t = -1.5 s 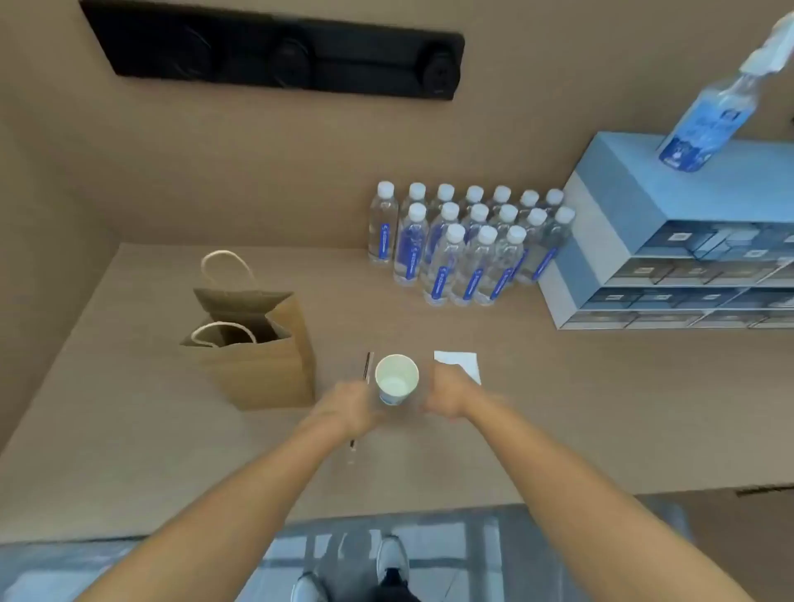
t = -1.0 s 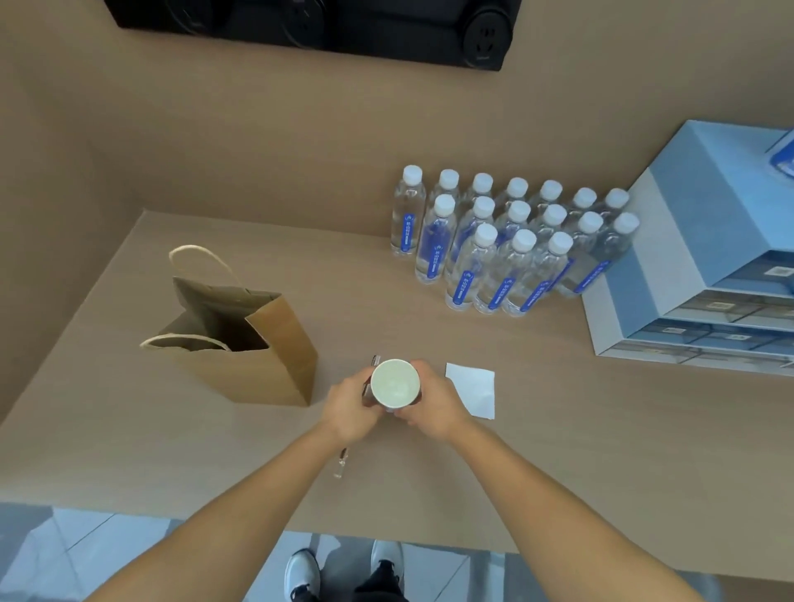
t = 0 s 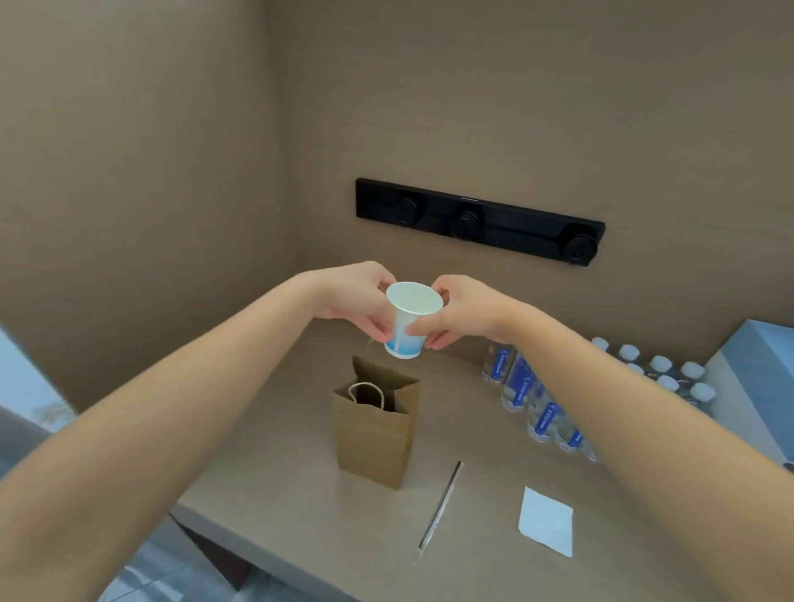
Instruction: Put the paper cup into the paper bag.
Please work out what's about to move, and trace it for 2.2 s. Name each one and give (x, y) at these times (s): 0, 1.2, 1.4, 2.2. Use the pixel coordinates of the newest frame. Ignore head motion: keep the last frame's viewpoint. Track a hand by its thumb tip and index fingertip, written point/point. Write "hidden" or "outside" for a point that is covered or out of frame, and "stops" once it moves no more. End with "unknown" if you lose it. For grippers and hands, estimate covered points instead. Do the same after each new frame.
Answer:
white and blue paper cup: (411, 318) (373, 372) (372, 375) hidden
left hand: (400, 328)/(411, 312) (350, 388)/(360, 377) (350, 389)/(355, 378) (355, 404)/(361, 393)
right hand: (407, 330)/(421, 306) (361, 394)/(384, 367) (365, 401)/(384, 376) (366, 402)/(372, 392)

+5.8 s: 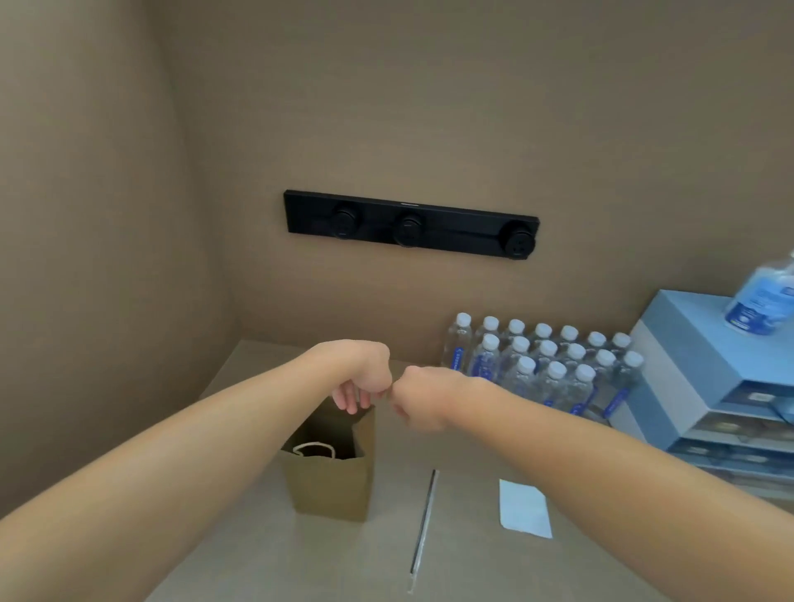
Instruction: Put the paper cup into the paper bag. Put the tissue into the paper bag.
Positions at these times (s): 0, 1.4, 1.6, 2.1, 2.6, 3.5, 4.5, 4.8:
white folded tissue: (525, 509) (511, 503) (510, 487) (405, 419) (331, 391) (312, 409) (295, 418) (296, 425)
left hand: (374, 389)/(368, 402) (488, 576)/(468, 532) (491, 587)/(467, 543) outside/(447, 553) outside/(446, 571) outside/(440, 579) (257, 518)/(221, 508) (255, 516)/(220, 508)
right hand: (417, 405)/(408, 403) (513, 520)/(515, 496) (507, 504)/(510, 502) (386, 408)/(390, 423) (336, 386)/(343, 399) (332, 390)/(327, 400) (326, 404)/(323, 408) (321, 416)/(326, 418)

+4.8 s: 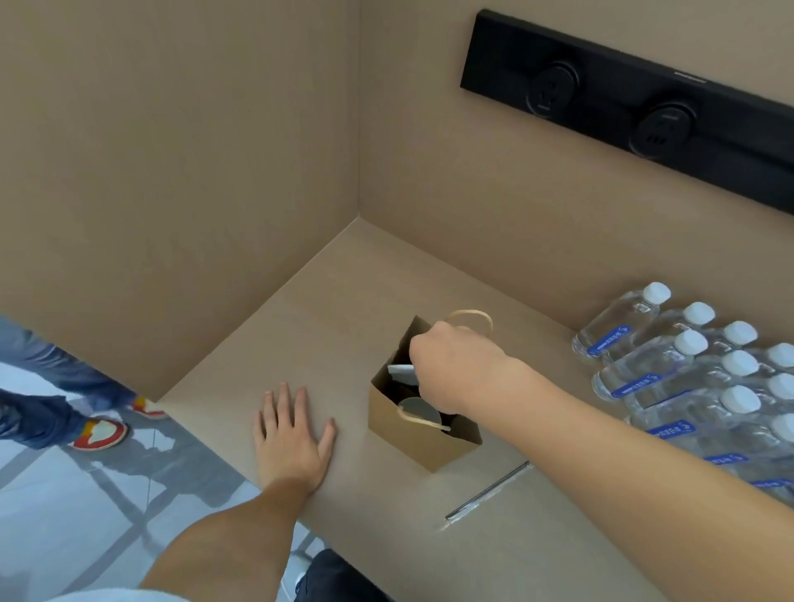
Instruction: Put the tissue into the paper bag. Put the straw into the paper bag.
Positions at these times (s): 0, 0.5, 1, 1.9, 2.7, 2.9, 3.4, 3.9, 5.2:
wrapped dark straw: (488, 494) (488, 494) (488, 494) (488, 494) (464, 497) (481, 543) (521, 231) (460, 266) hidden
right hand: (433, 365)/(442, 374) (421, 380)/(412, 377) (408, 383)/(400, 379) (579, 431)/(571, 452) (486, 506)/(484, 493) (476, 534)/(471, 523) (515, 267)/(495, 256) (460, 282)/(458, 298) (421, 349)/(424, 362)

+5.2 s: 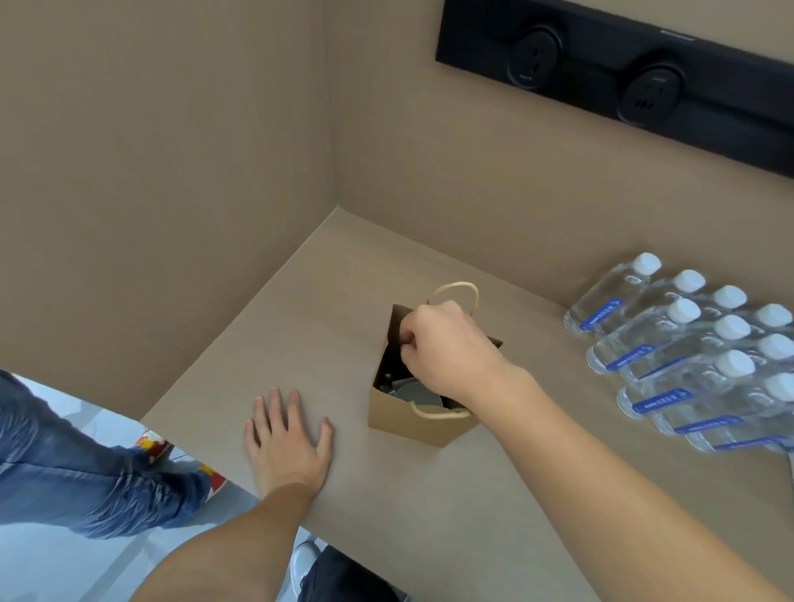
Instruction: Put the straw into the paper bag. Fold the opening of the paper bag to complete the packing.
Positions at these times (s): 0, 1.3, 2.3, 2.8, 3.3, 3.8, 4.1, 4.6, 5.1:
brown paper bag with handles: (423, 391) (435, 397) (431, 403) (435, 404) (436, 398) (437, 392) (433, 396) (431, 406) (431, 416)
left hand: (320, 417)/(291, 396) (394, 417)/(391, 315) (394, 392)/(388, 366) (396, 409)/(400, 375) (407, 395)/(391, 381) (391, 396)/(406, 360) (391, 400)/(399, 371) (399, 398)/(397, 388) (401, 395)/(415, 385)
right hand: (416, 342)/(420, 356) (450, 436)/(486, 350) (450, 409)/(456, 374) (463, 402)/(495, 363) (468, 401)/(483, 375) (459, 411)/(490, 358) (453, 412)/(474, 381) (456, 412)/(465, 386) (458, 413)/(463, 390)

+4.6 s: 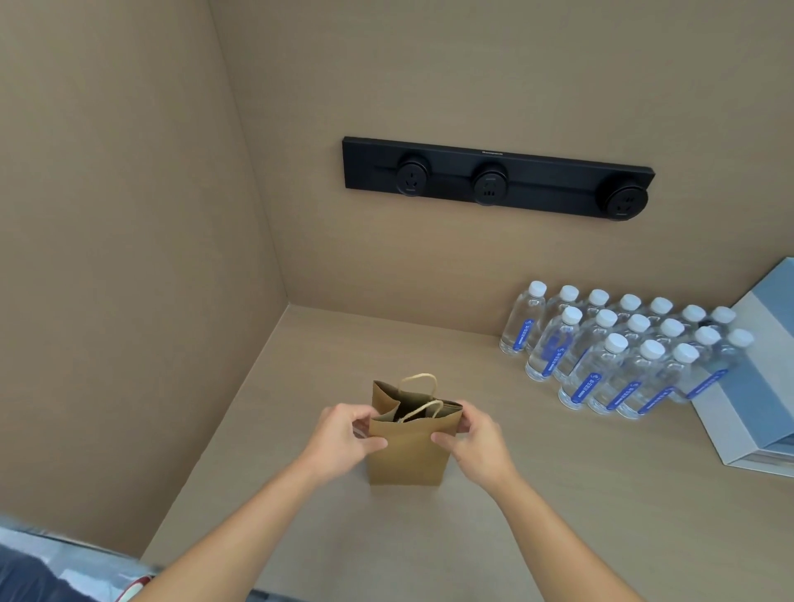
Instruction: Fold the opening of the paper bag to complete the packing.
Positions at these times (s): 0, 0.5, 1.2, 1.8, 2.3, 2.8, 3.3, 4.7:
brown paper bag with handles: (412, 436) (413, 441) (423, 438) (426, 443) (426, 432) (429, 433) (425, 433) (417, 429)
left hand: (387, 444)/(383, 434) (388, 441)/(396, 426) (400, 428)/(397, 397) (404, 427)/(415, 406) (416, 447)/(386, 413) (384, 436)/(397, 416) (390, 406)/(383, 388) (387, 435)/(396, 410)
right hand: (435, 440)/(434, 416) (436, 440)/(434, 419) (445, 422)/(443, 402) (454, 426)/(447, 414) (439, 441)/(458, 411) (476, 439)/(455, 418) (434, 411)/(457, 390) (453, 418)/(447, 406)

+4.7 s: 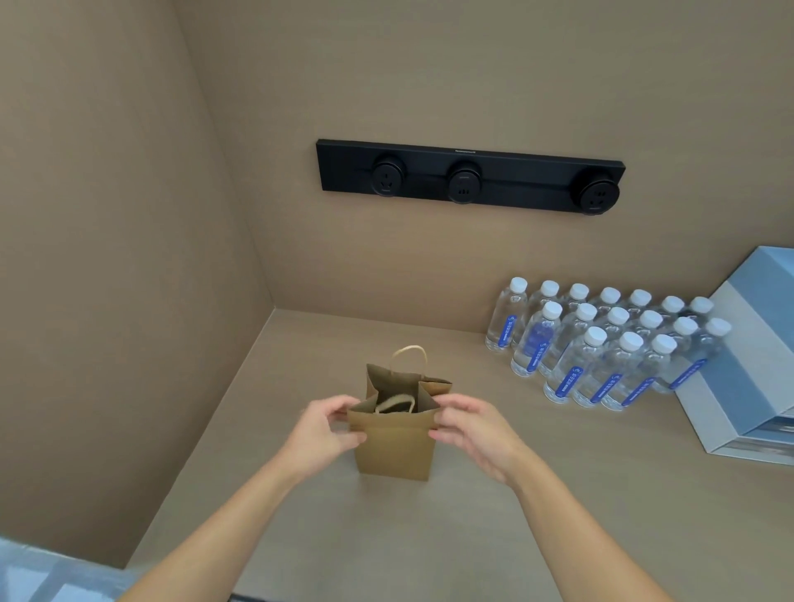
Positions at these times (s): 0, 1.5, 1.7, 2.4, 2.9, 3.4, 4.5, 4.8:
brown paper bag with handles: (396, 428) (404, 446) (406, 441) (406, 445) (405, 452) (403, 465) stops
left hand: (366, 435)/(374, 410) (375, 417)/(386, 404) (366, 419)/(384, 413) (376, 424)/(384, 407) (380, 423)/(382, 421) (370, 447)/(378, 437) (388, 454)/(383, 421) (390, 447)/(386, 425)
right hand: (431, 417)/(426, 404) (443, 421)/(433, 412) (449, 427)/(436, 418) (432, 426)/(424, 406) (422, 422)/(422, 420) (431, 442)/(424, 435) (452, 443)/(428, 434) (448, 438)/(424, 430)

